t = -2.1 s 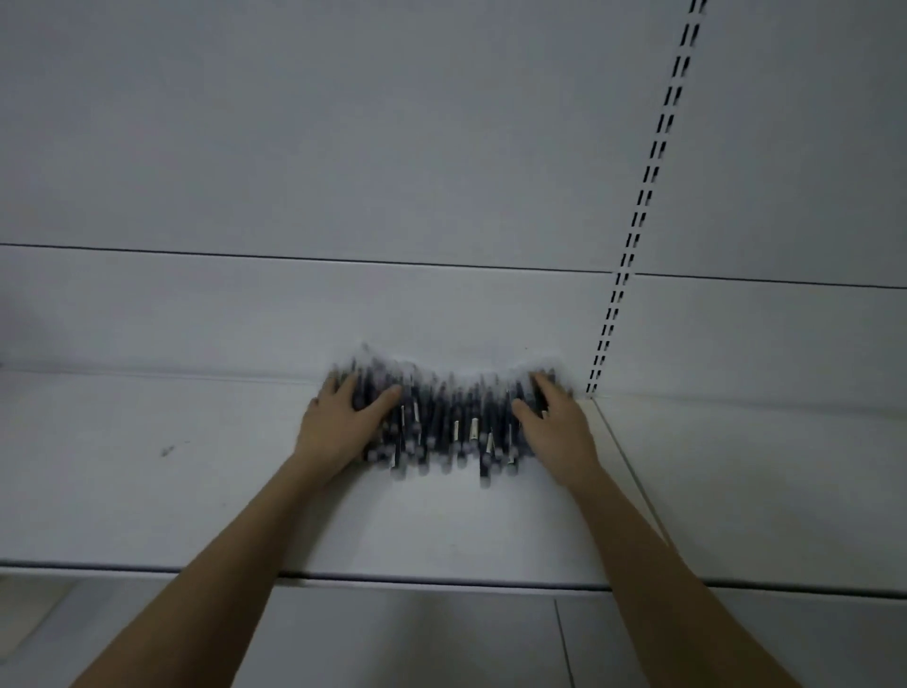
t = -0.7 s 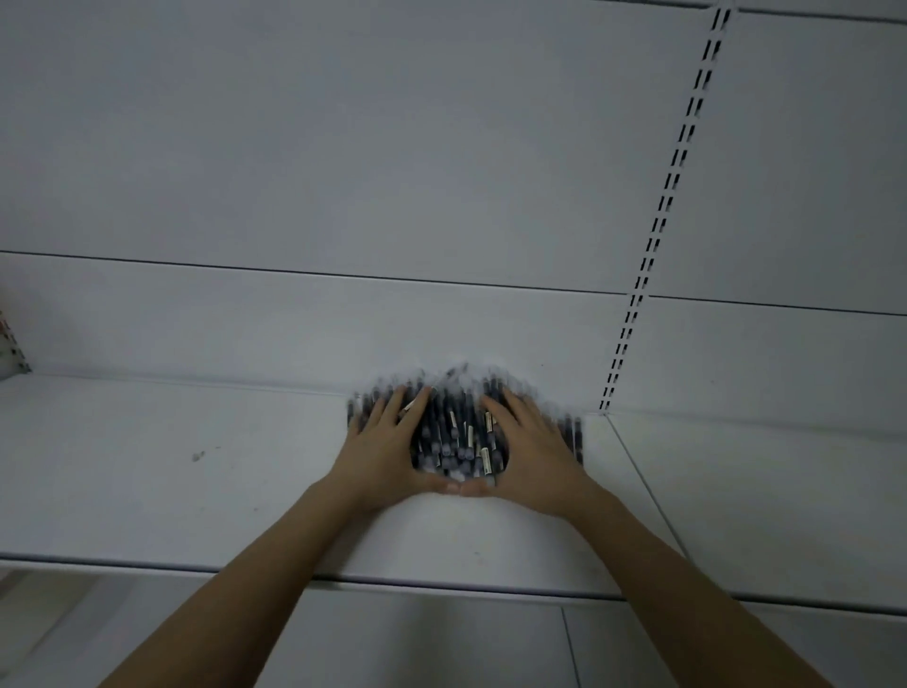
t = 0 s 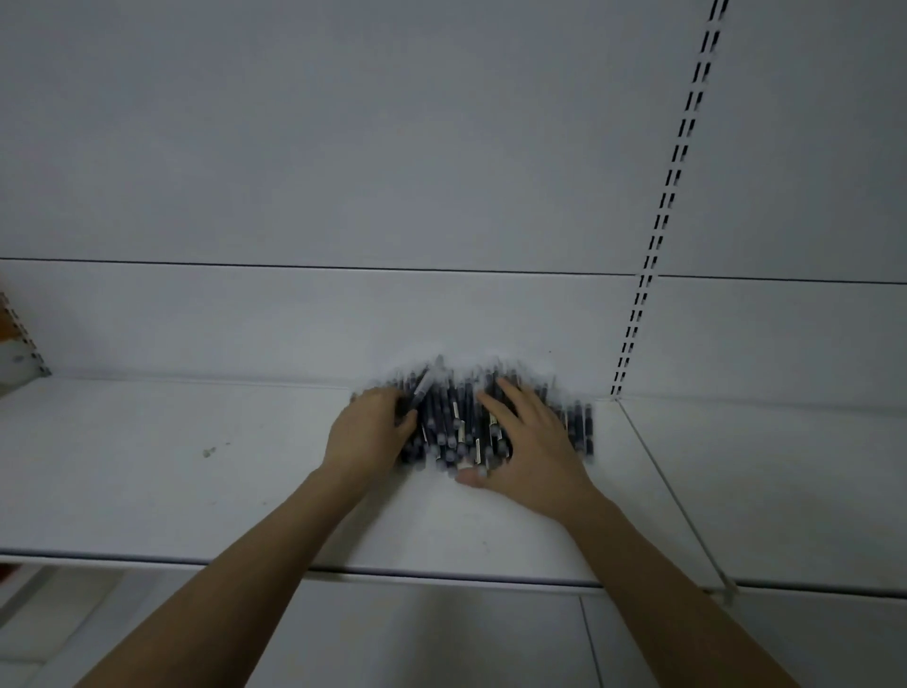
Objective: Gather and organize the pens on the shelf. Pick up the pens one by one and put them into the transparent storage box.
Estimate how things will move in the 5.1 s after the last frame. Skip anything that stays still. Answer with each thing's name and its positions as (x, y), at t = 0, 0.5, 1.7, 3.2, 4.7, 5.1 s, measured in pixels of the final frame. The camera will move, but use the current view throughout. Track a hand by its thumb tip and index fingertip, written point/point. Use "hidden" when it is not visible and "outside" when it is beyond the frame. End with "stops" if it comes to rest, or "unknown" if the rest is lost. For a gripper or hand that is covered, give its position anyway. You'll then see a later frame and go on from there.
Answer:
bunch of black pens: hidden hidden hidden (596, 408) (659, 408) (897, 443)
left hand: (412, 407)/(401, 410) (460, 389)/(453, 367) (550, 419)/(530, 376) (606, 441)/(588, 436) (689, 436)/(665, 400) outside
right hand: (455, 473)/(477, 388) (468, 453)/(468, 408) (598, 381)/(594, 369) (651, 410)/(669, 435) (776, 381)/(762, 366) outside

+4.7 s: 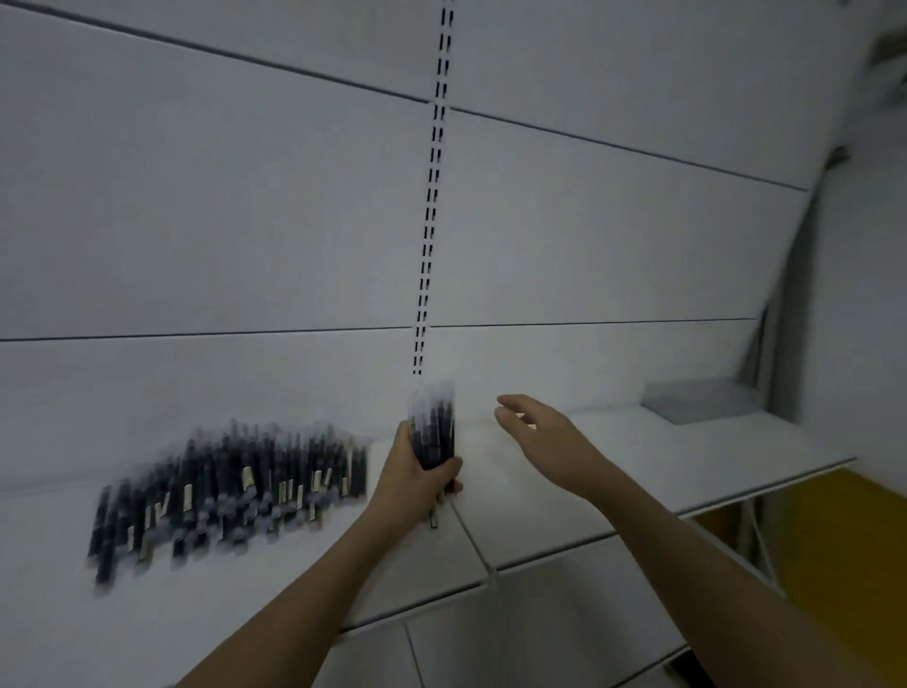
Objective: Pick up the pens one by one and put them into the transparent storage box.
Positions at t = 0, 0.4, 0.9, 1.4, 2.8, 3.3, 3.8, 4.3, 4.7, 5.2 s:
bunch of black pens: (432, 440) (570, 436) (786, 478) (742, 430) (645, 391) (656, 389) (678, 387) (651, 389) stops
black pen with clear cap: hidden hidden hidden (785, 410) (691, 360) (693, 368) stops
black pen with clear cap: hidden hidden hidden hidden hidden hidden (686, 381) (704, 358) (696, 359) (684, 368)
left hand: (455, 459)/(437, 432) (596, 456)/(575, 426) (821, 497)/(794, 474) (770, 442)/(756, 431) (659, 393)/(647, 392) (669, 389)/(662, 389) (692, 388)/(692, 383) (664, 391)/(658, 391) stops
right hand: (500, 406)/(496, 394) (676, 429)/(666, 416) outside/(877, 499) (783, 407)/(777, 395) (675, 353)/(678, 335) (681, 360)/(680, 338) (681, 367)/(679, 353) (702, 346)/(713, 330) (693, 353)/(700, 334) (682, 359)/(681, 343)

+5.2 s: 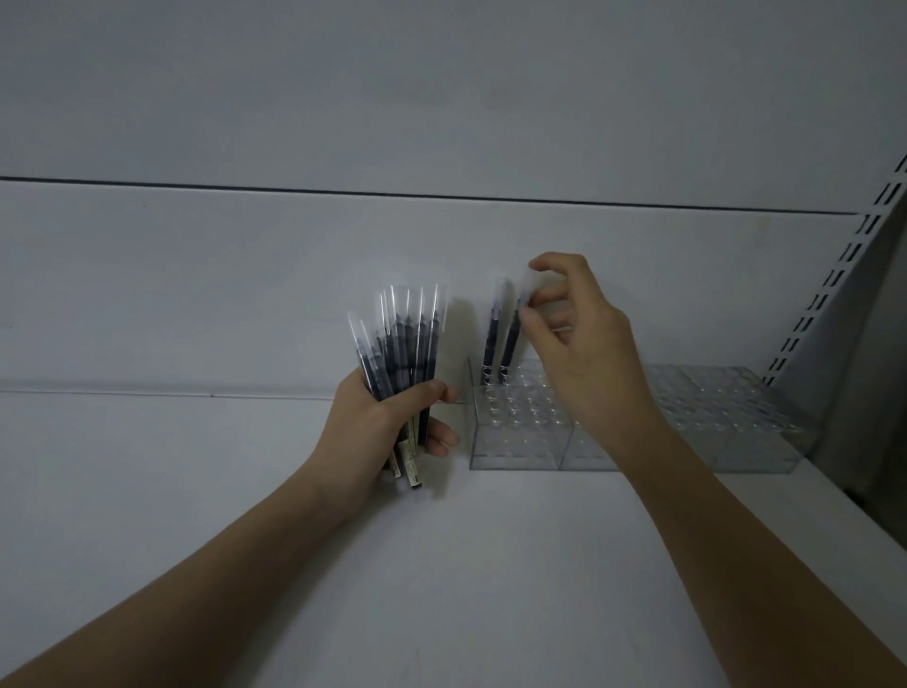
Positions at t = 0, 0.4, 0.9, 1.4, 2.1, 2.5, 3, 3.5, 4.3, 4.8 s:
black pen with clear cap: hidden hidden hidden hidden hidden (464, 353) (486, 338) (556, 298) (520, 331) (520, 331)
left hand: (438, 386)/(438, 380) (439, 389)/(439, 382) (438, 390)/(435, 382) (436, 385)/(437, 375) (436, 381)/(437, 378) (461, 401)/(463, 387) (454, 398)/(457, 393) (440, 379)/(430, 367) (449, 373)/(429, 381) (457, 385)/(472, 374)
right hand: (526, 308)/(529, 264) (513, 315)/(506, 274) (536, 402)/(532, 372) (528, 397)/(523, 368) (528, 400)/(527, 364) (462, 338)/(475, 307) (488, 325)/(521, 264) (562, 280)/(601, 224) (534, 312)/(553, 261) (464, 331)/(468, 325)

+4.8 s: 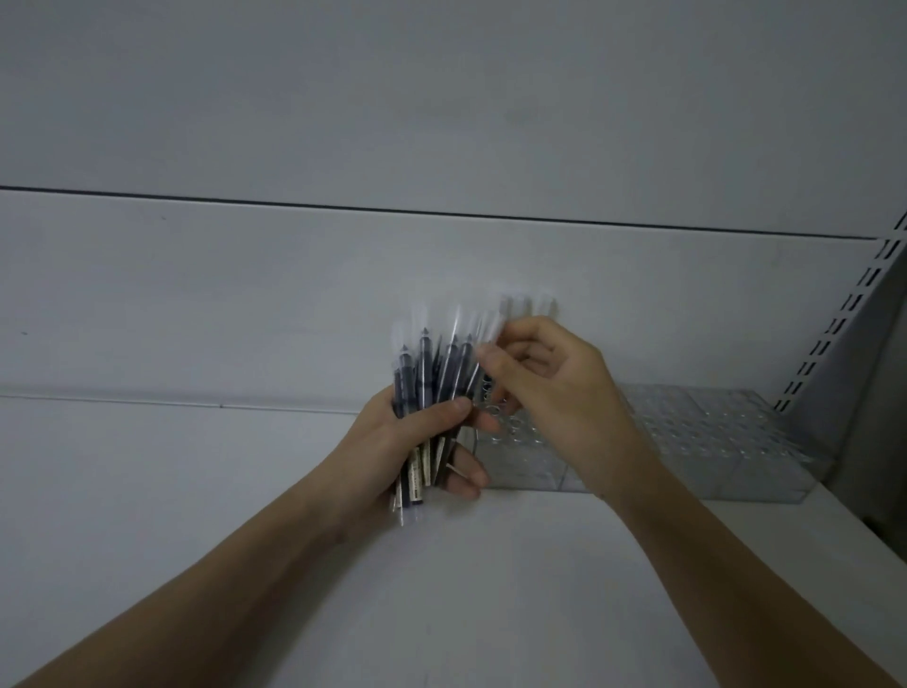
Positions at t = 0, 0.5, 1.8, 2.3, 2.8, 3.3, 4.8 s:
bunch of black pens: (427, 401) (430, 401) (417, 392) (423, 398) (425, 401) (412, 393) (464, 345)
black pen with clear cap: (479, 372) (506, 358) (549, 351) (553, 351) stops
black pen with clear cap: hidden hidden hidden hidden (478, 372) (592, 313) hidden
left hand: (471, 405)/(484, 393) (474, 406)/(482, 394) (453, 396)/(449, 386) (463, 399)/(467, 400) (471, 404)/(481, 393) (452, 399)/(448, 386) (518, 348)/(517, 338)
right hand: (478, 350)/(482, 343) (515, 325)/(536, 300) (550, 354)/(554, 340) (514, 338)/(516, 332) (469, 378)/(478, 372) (610, 294)/(609, 287) (525, 332)/(517, 332)

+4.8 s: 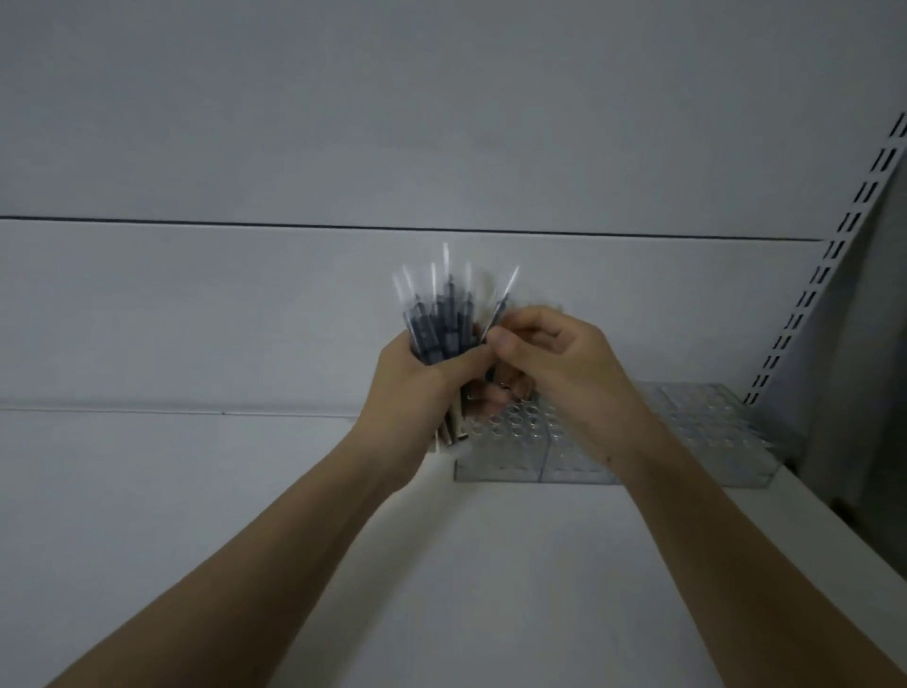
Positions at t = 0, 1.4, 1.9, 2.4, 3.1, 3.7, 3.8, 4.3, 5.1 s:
bunch of black pens: (444, 348) (417, 342) (446, 358) (471, 373) (453, 365) (450, 366) (449, 366) (454, 366) (481, 380)
black pen with clear cap: (495, 321) (573, 335) (567, 355) stops
black pen with clear cap: hidden hidden hidden (503, 368) (576, 319) (599, 328) (600, 328) (580, 354) hidden
left hand: (492, 349)/(492, 340) (446, 330)/(446, 342) (480, 344)/(485, 351) (523, 376)/(521, 360) (492, 350)/(491, 356) (479, 330)/(484, 357) (477, 330)/(482, 357) (482, 331)/(481, 362) (513, 363)/(527, 383)
right hand: (495, 334)/(491, 335) (577, 316)/(572, 303) (578, 335)/(588, 329) (508, 348)/(507, 351) (592, 301)/(586, 283) (604, 314)/(607, 296) (602, 316)/(605, 299) (579, 357)/(582, 351) (516, 343)/(514, 355)

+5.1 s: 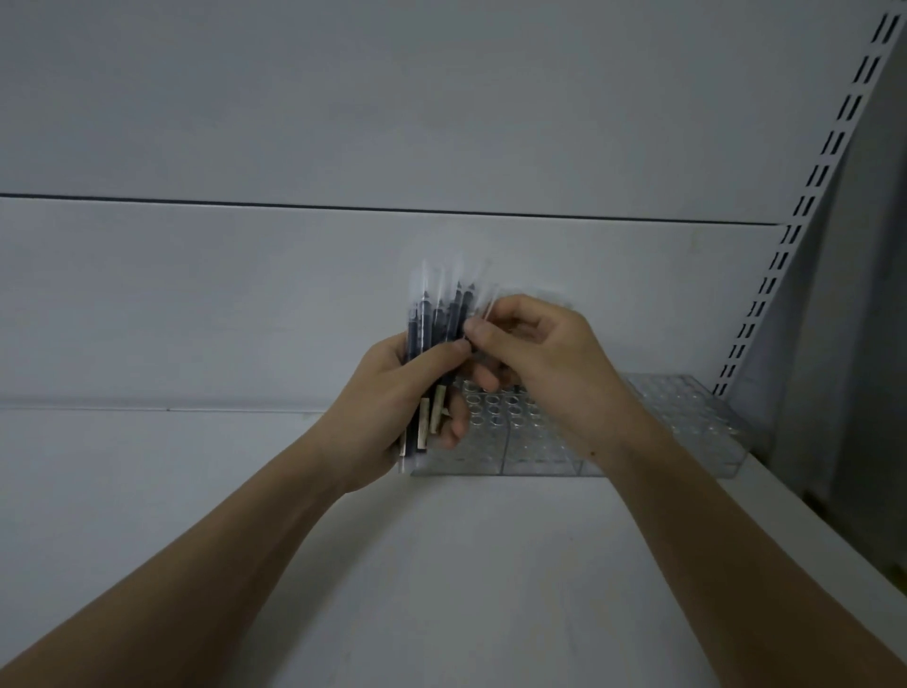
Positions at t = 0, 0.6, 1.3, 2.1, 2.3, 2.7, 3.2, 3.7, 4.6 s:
black pen with clear cap: (469, 340) (506, 310) (580, 308) (561, 344) (558, 344) (556, 353) stops
black pen with clear cap: hidden hidden hidden hidden hidden hidden (496, 334) (549, 293) (577, 341)
left hand: (466, 343)/(480, 365) (465, 348)/(474, 343) (451, 329)/(468, 333) (471, 341)/(484, 334) (471, 344)/(485, 338) (476, 349)/(490, 340) (487, 356)/(503, 341) (481, 349)/(495, 344) (475, 343)/(489, 340)
right hand: (469, 323)/(468, 336) (506, 297)/(507, 290) (574, 295)/(592, 282) (550, 345)/(563, 340) (544, 349)/(562, 348) (544, 288)/(545, 288) (497, 311)/(496, 317) (562, 274)/(550, 271) (575, 331)/(579, 331)

